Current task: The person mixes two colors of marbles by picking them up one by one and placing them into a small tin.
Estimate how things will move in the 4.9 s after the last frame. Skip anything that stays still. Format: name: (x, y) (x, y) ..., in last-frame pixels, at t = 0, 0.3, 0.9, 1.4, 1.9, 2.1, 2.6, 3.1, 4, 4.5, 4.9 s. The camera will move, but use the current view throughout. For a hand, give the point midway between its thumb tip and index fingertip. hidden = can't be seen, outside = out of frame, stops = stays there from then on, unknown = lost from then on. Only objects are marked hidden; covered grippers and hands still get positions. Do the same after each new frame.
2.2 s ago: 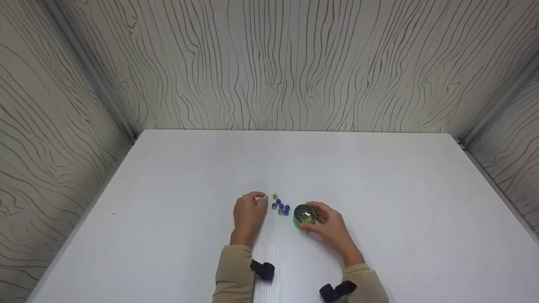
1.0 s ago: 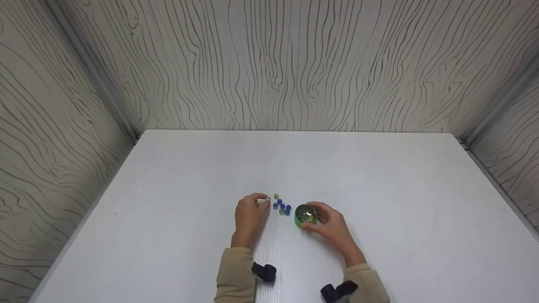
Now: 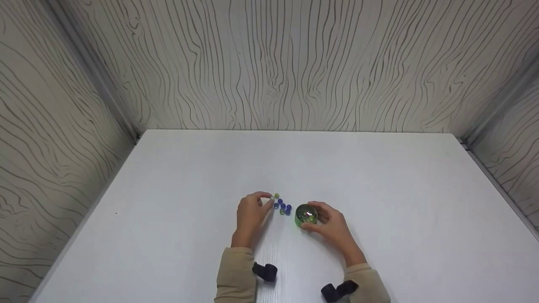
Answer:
clear greenish glass marble: (273, 197) (274, 197) (281, 198) (287, 200) (290, 200) (292, 201) (295, 204) (299, 206) (302, 210) (302, 211) hidden
left hand: (279, 206) (280, 206) (287, 207) (294, 208) (296, 209) (298, 209) (301, 212) (304, 213) stops

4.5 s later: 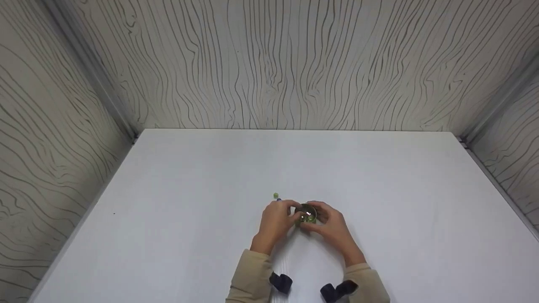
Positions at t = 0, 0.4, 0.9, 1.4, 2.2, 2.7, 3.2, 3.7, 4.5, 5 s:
left hand: (307, 217) (305, 216) (302, 214) (301, 212) (296, 210) (291, 208) (287, 206) (284, 206) (283, 208) (281, 210)

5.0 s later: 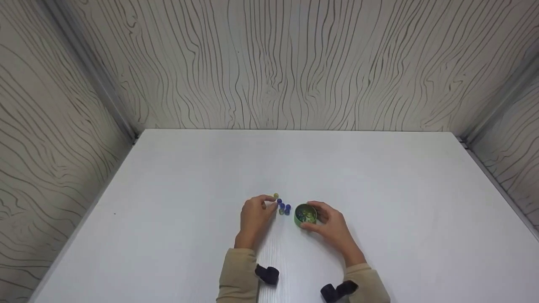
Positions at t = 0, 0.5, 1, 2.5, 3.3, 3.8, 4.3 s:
clear blue-tinted glass marble: hidden (275, 205) (276, 205) (276, 201) (280, 199) (285, 199) (289, 202)
left hand: (281, 210) (281, 211) (282, 211) (283, 208) (287, 206) (291, 207) (294, 210)

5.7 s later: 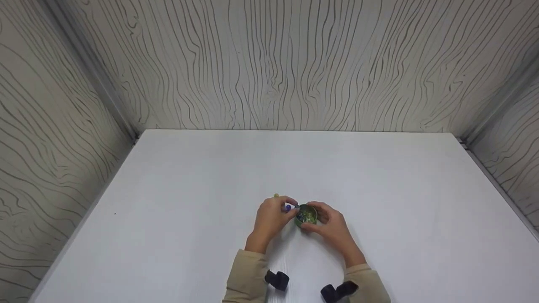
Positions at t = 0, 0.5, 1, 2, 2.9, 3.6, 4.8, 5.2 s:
left hand: (303, 215) (305, 216) (305, 218) (306, 219) (304, 215) (298, 212) (286, 208) (286, 212)

